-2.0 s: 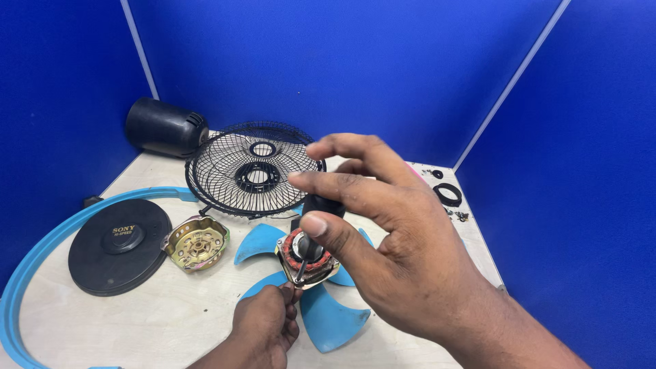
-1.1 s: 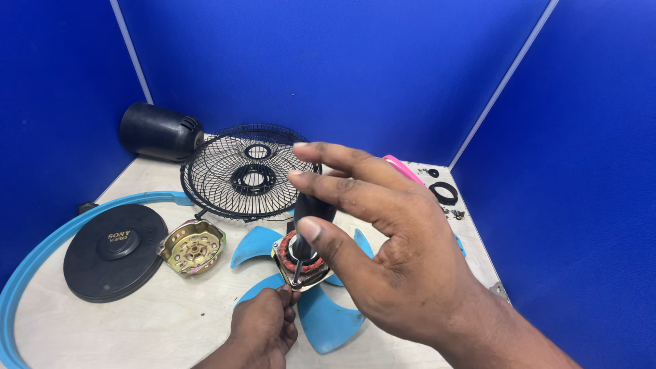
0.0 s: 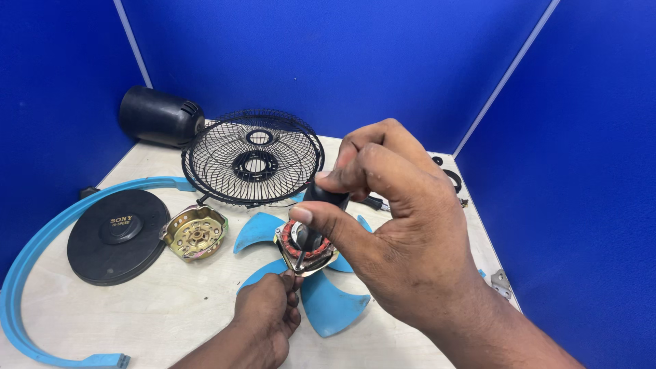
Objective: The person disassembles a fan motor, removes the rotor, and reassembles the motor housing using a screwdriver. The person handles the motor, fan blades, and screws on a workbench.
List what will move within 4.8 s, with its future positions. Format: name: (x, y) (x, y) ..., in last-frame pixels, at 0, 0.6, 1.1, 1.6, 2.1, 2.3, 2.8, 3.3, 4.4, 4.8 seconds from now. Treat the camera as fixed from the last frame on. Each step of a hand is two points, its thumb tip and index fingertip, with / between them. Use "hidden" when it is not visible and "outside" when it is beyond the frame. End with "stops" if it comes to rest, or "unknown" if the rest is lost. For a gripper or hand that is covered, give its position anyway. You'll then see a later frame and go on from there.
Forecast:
black-handled screwdriver: (313, 228) (309, 219) (301, 218) (304, 218) (294, 222) (293, 219) (280, 221) (280, 217) (273, 207) (283, 204)
fan motor with blue blades: (306, 246) (305, 248) (305, 250) (307, 246) (304, 250) (306, 248) (303, 254) (303, 248) (297, 248) (311, 260)
silver motor screw: (298, 270) (297, 272) (295, 270) (293, 268) (291, 271) (292, 270) (287, 270) (282, 269) hidden hidden
left hand: (290, 276)/(301, 284) (292, 277)/(302, 286) (290, 278)/(302, 286) (290, 278)/(301, 284) (290, 278)/(301, 284) (292, 279)/(302, 280) (293, 279)/(305, 282) (291, 275)/(303, 281) (317, 247)/(312, 225) (311, 235)/(317, 224)
right hand: (303, 212)/(319, 192) (303, 213)/(327, 197) (322, 214)/(306, 194) (319, 201)/(331, 191) (299, 204)/(319, 185) (290, 201)/(285, 164) (277, 213)/(259, 176) (294, 201)/(269, 171) (275, 205)/(268, 169) (283, 204)/(283, 168)

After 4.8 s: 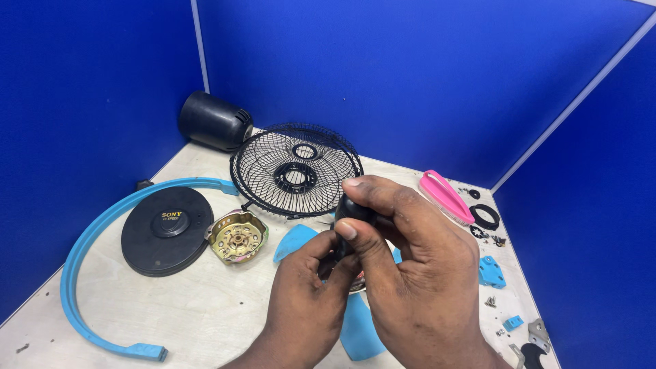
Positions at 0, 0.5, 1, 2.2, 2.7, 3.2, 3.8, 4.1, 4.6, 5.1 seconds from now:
black-handled screwdriver: (348, 223) (338, 225) (340, 227) (367, 229) (364, 228) (368, 221) (354, 237) (353, 227) (342, 233) (348, 227)
fan motor with blue blades: (355, 279) (361, 258) (360, 263) (355, 277) (351, 276) (351, 277) (356, 277) (355, 282) (345, 285) (341, 284)
left hand: (359, 255)/(364, 244) (345, 291)/(334, 282) (361, 288)/(354, 244) (360, 286)/(357, 238) (353, 289)/(349, 249) (358, 285)/(350, 253) (362, 294)/(355, 250) (364, 298)/(358, 252) (363, 294)/(348, 264) (365, 292)/(344, 265)
right hand: (349, 224)/(353, 189) (318, 239)/(315, 184) (315, 242)/(323, 201) (365, 234)/(347, 199) (354, 236)/(349, 198) (353, 225)/(361, 180) (361, 231)/(336, 190) (351, 234)/(321, 198) (324, 244)/(315, 224) (338, 232)/(327, 210)

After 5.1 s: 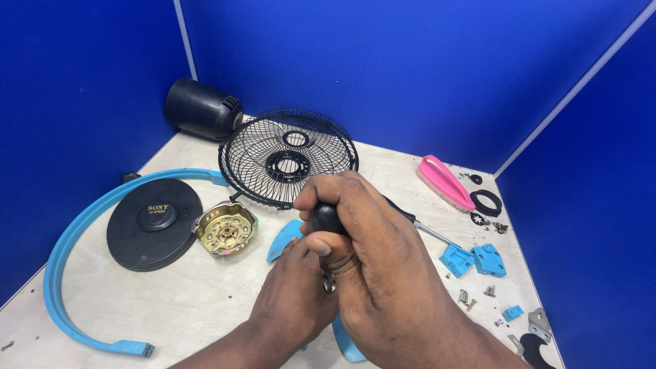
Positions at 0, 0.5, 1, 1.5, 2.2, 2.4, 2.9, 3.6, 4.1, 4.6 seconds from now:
black-handled screwdriver: (325, 223) (325, 217) (349, 215) (347, 243) (343, 221) (345, 220) (323, 249) (347, 240) (324, 247) (336, 243)
fan motor with blue blades: (330, 277) (290, 238) (341, 269) (343, 265) (326, 275) (325, 276) (339, 272) (339, 269) (323, 280) (328, 276)
left hand: (354, 285)/(333, 257) (345, 277)/(330, 258) (349, 284)/(335, 243) (347, 286)/(346, 236) (353, 292)/(345, 254) (349, 294)/(341, 249) (345, 290)/(339, 257) (351, 286)/(342, 248) (346, 299)/(331, 261) (353, 293)/(337, 242)
right hand: (313, 229)/(302, 204) (305, 223)/(302, 198) (324, 228)/(314, 211) (348, 226)/(322, 220) (307, 206)/(311, 221) (308, 202)/(313, 215) (327, 210)/(287, 221) (347, 186)/(330, 228) (336, 191)/(313, 237) (351, 181)/(324, 218)

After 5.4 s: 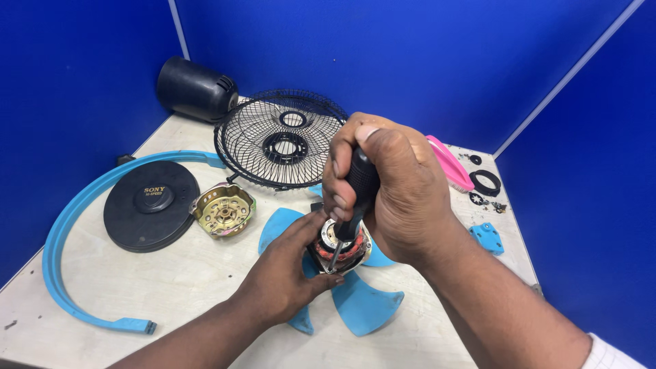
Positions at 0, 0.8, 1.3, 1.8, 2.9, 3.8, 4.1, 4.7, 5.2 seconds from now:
black-handled screwdriver: (356, 200) (375, 205) (418, 255) (374, 236) (409, 278) (434, 275) (431, 272) (421, 279) (368, 215)
fan motor with blue blades: (340, 244) (339, 236) (338, 234) (329, 230) (345, 226) (339, 237) (339, 237) (338, 237) (332, 236)
brass-coloured motor end cover: (222, 210) (222, 210) (222, 210) (222, 210) (235, 182) (308, 185) (290, 160) (283, 201) (257, 238)
silver motor screw: (332, 270) (325, 255) stops
left hand: (343, 282)/(334, 210) (344, 274)/(325, 197) (340, 271)/(322, 200) (312, 259)/(290, 210) (237, 209)/(242, 193) (252, 173)/(271, 172) (233, 149)/(251, 153) (267, 196)/(262, 178) (264, 273)/(268, 244)
right hand: (365, 126)/(344, 164) (410, 134)/(374, 171) (395, 166)/(402, 189) (350, 240)/(362, 227) (369, 238)/(376, 227) (380, 217)/(384, 219) (377, 214)/(380, 215) (363, 233)/(361, 225) (327, 222)/(337, 220)

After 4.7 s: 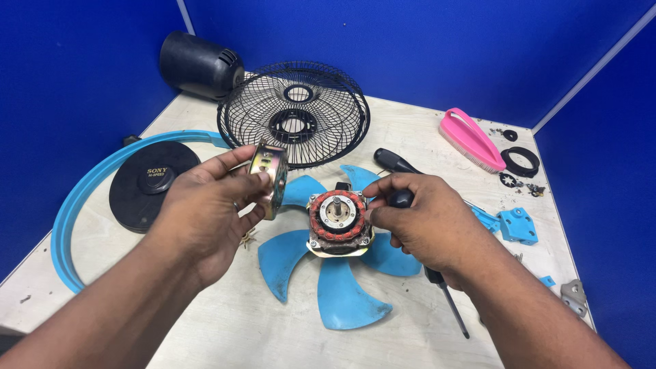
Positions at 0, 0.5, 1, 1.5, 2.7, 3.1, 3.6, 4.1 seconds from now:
black-handled screwdriver: (430, 266) (372, 195) (378, 189) (411, 252) (422, 258) (408, 256) (427, 263) (421, 265)
fan motor with blue blades: (339, 219) (332, 218) (337, 216) (342, 213) (342, 210) (338, 211) (348, 209) (351, 215)
brass-coloured motor end cover: (269, 179) (250, 219) (215, 224) (205, 213) (191, 201) (155, 216) (156, 213) (180, 228)
small star-shaped washer: (247, 239) (247, 239) (247, 239) (247, 239) (247, 239) (247, 239) (229, 209) (345, 191)
left hand: (260, 175)/(257, 155) (263, 255)/(268, 225) (233, 263)/(238, 237) (247, 251)/(246, 209) (210, 241)/(212, 226) (186, 248)/(178, 213) (220, 222)/(231, 215) (342, 204)/(340, 180)
right hand: (367, 215)/(365, 206) (325, 202)/(338, 201) (345, 196)/(349, 199) (361, 193)/(358, 189) (352, 197)/(368, 179) (338, 192)/(353, 191) (367, 198)/(374, 190) (360, 196)/(364, 190)

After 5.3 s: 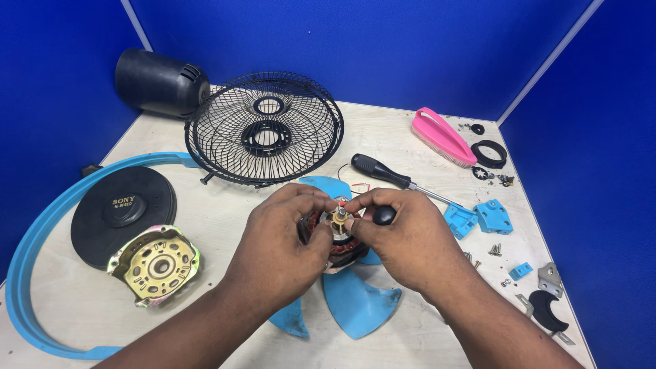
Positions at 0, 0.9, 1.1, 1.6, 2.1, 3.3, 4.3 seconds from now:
black-handled screwdriver: (384, 215) (384, 218) (384, 218) (408, 274) (409, 269) (423, 279) (420, 264)
fan motor with blue blades: (338, 234) (333, 234) (331, 233) (331, 236) (330, 237) (340, 253) (339, 245)
brass-coloured motor end cover: (157, 265) (157, 265) (157, 265) (136, 264) (210, 213) (339, 222) (340, 215)
left hand: (322, 230)/(329, 209) (330, 254)/(312, 242) (331, 254)/(321, 242) (230, 264)/(209, 231) (219, 236)/(214, 222) (298, 211)/(304, 206) (301, 200)/(316, 201)
right hand: (346, 221)/(349, 217) (360, 236)/(349, 212) (356, 233)/(352, 213) (348, 220)/(348, 210) (346, 213)/(348, 207) (376, 220)/(374, 213) (368, 222)/(367, 219)

